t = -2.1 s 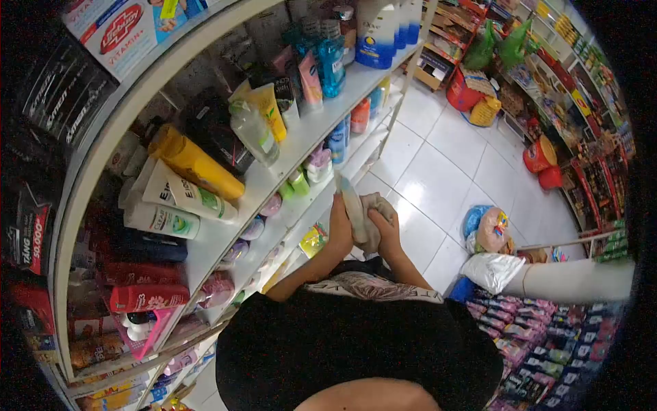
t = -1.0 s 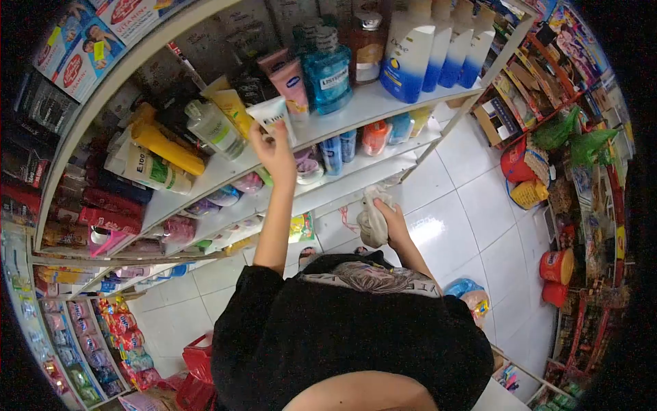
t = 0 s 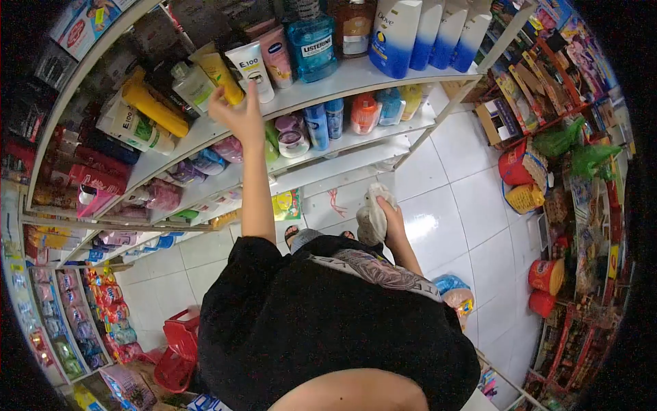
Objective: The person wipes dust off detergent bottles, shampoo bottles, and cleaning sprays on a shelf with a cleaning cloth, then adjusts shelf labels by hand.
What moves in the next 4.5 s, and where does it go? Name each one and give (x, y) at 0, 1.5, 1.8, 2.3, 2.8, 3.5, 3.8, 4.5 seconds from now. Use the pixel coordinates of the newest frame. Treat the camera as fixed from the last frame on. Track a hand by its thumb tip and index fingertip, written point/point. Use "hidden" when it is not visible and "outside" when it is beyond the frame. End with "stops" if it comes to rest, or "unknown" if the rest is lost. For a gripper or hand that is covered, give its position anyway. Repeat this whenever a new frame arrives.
grey cleaning cloth: (374, 215) (364, 164) (289, 139) (193, 230) (238, 219) (218, 196) (208, 188) (237, 184)
clear Simple bottle with green label: (195, 88) (324, 198) (252, 193) (175, 230) (195, 222) (181, 216) (182, 217) (207, 207)
left hand: (251, 84)/(220, 89) (303, 204)/(305, 195) (250, 217)/(233, 189) (177, 247)/(170, 221) (197, 241)/(182, 214) (184, 237)/(174, 213) (179, 236)/(172, 211) (205, 226)/(200, 205)
right hand: (379, 198)/(371, 194) (358, 161)/(359, 155) (286, 133)/(286, 128) (207, 232)/(171, 208) (247, 216)/(221, 208) (226, 201)/(204, 189) (206, 199)/(199, 185) (239, 195)/(221, 177)

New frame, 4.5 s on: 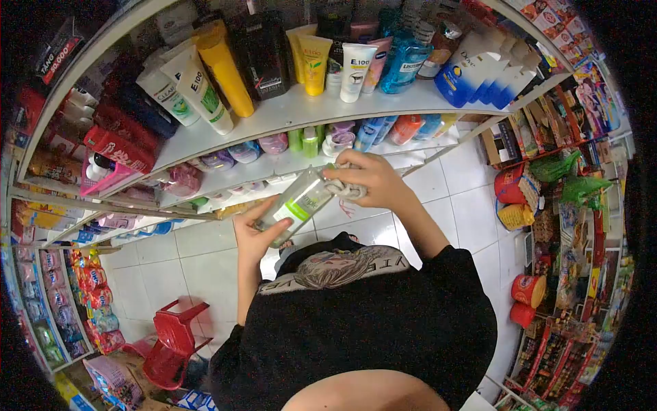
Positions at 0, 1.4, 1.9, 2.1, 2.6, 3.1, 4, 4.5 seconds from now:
grey cleaning cloth: (345, 184) (335, 235) (358, 230) (340, 240) (323, 257) (330, 226) (282, 249) (233, 233)
clear Simple bottle with green label: (298, 202) (300, 242) (305, 244) (287, 257) (296, 267) (284, 229) (265, 83) (254, 86)
left hand: (288, 223)/(278, 199) (278, 245)/(289, 220) (297, 254)/(290, 223) (282, 264)/(284, 231) (291, 247)/(309, 263) (295, 229)/(282, 202) (281, 107)/(267, 89) (227, 236)/(236, 229)
right hand: (341, 195)/(328, 174) (299, 213)/(305, 198) (342, 229)/(376, 186) (329, 254)/(347, 208) (321, 278)/(327, 247) (331, 202)/(350, 184) (287, 230)/(300, 211) (230, 217)/(235, 201)

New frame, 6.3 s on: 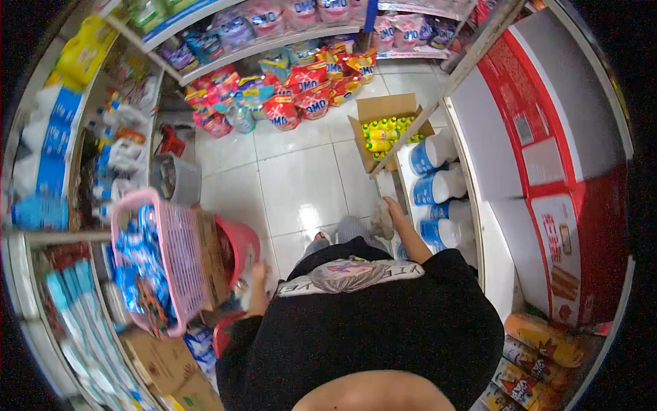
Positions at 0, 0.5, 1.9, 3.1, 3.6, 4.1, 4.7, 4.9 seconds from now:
grey cleaning cloth: (383, 221) (375, 112) (462, 88) (604, 213) (616, 217) (580, 255) (536, 222) (525, 240)
left hand: (260, 254)/(265, 260) (280, 109)/(281, 111) (463, 25)/(465, 36) (574, 194)/(589, 202) (620, 210)/(629, 196) (603, 193)/(610, 179) (596, 245)/(604, 253) (591, 260)/(596, 271)
right hand: (383, 197)/(377, 202) (380, 96)/(376, 101) (473, 90)/(473, 97) (604, 217)/(610, 223) (617, 227)/(625, 225) (580, 261)/(585, 268) (536, 235)/(531, 240) (524, 252)/(521, 256)

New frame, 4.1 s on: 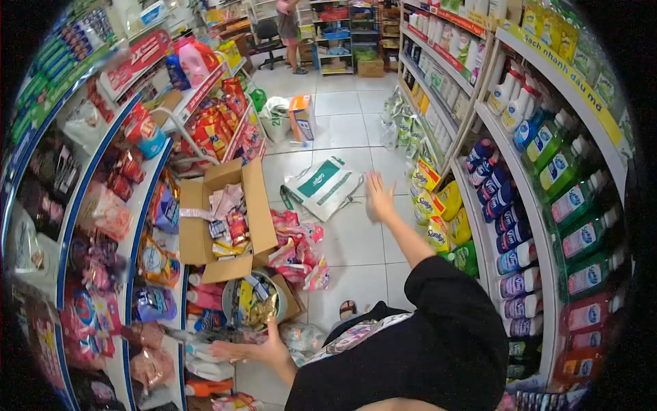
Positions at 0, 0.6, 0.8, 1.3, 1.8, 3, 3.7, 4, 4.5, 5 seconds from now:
grey cleaning cloth: (372, 209) (441, 296) (446, 275) (482, 226) (469, 266) (474, 109) (439, 107) (441, 119) (448, 132) (441, 125)
white spray bottle with red trigger: (503, 90) (503, 90) (503, 90) (503, 90) (505, 92) (450, 103) (420, 105) (419, 101) (419, 116) (418, 99)
left hand: (274, 315)/(215, 342) (398, 208)/(364, 168) (431, 191)/(409, 156) (482, 166)/(479, 147) (510, 89)/(506, 74) (456, 89)/(447, 84) (425, 91)/(410, 81) (422, 84)/(414, 76) (409, 83)/(414, 82) (421, 89)/(408, 79)
right hand: (374, 197)/(370, 177) (445, 278)/(446, 273) (450, 261)/(451, 257) (488, 207)/(486, 211) (484, 251)/(480, 256) (471, 122)/(476, 114) (434, 109)/(438, 102) (433, 120)/(439, 115) (446, 123)/(443, 123) (438, 129)/(445, 122)

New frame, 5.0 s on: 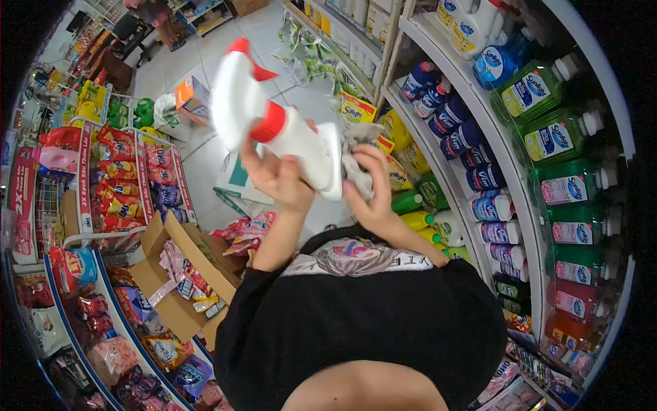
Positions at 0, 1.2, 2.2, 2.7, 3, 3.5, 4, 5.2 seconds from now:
grey cleaning cloth: (357, 162) (425, 170) (296, 196) (314, 74) (344, 111) (356, 137) (340, 173) outside
white spray bottle with red trigger: (293, 139) (336, 145) (299, 149) (319, 191) (320, 200) (317, 191) (312, 190) (444, 7)
left hand: (283, 157)/(249, 120) (279, 142)/(307, 119) (276, 145)/(317, 125) (308, 160)/(349, 161) (315, 191)/(347, 185) (296, 189)/(339, 176) (301, 183)/(321, 152) (257, 164)/(258, 166)
right hand: (352, 176)/(363, 150) (432, 172)/(414, 149) (303, 216)/(294, 201) (303, 85)/(308, 66) (353, 120)/(323, 118) (372, 117)/(336, 103) (314, 172)/(315, 125) outside

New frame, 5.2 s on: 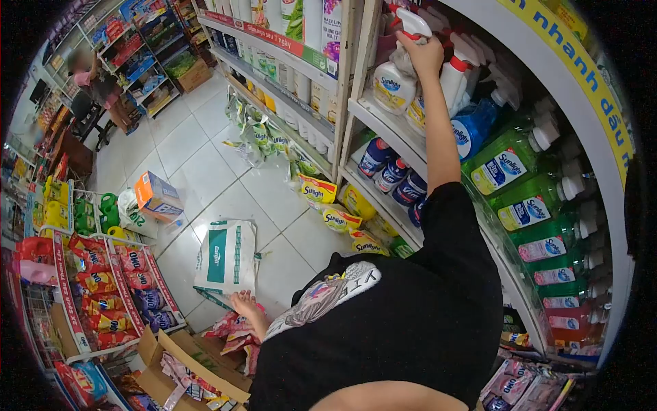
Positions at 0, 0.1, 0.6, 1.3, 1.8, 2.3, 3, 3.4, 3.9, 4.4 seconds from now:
grey cleaning cloth: (401, 59) (401, 56) (427, 55) (415, 301) (428, 314) (449, 303) (422, 309) (392, 332) (405, 345) (398, 334)
blue spray bottle with clear trigger: (472, 127) (472, 127) (472, 127) (472, 127) (472, 127) (474, 125) (383, 296) (341, 298) (367, 320) (325, 341)
left hand: (234, 293)/(235, 292) (237, 291)/(237, 289) (251, 287)/(251, 286) (296, 294)/(298, 292) (495, 149)/(487, 131) (488, 122)/(475, 109) (388, 305)/(390, 274) (325, 314)/(353, 289) (349, 330)/(371, 302) (280, 362)/(321, 333)
right hand: (397, 35)/(416, 34) (399, 32)/(417, 35) (439, 40)/(449, 30) (426, 274)/(426, 272) (439, 293)/(436, 293) (460, 283)/(457, 285) (408, 306)/(419, 308) (377, 346)/(393, 338) (398, 344)/(409, 340) (394, 313)/(378, 307)

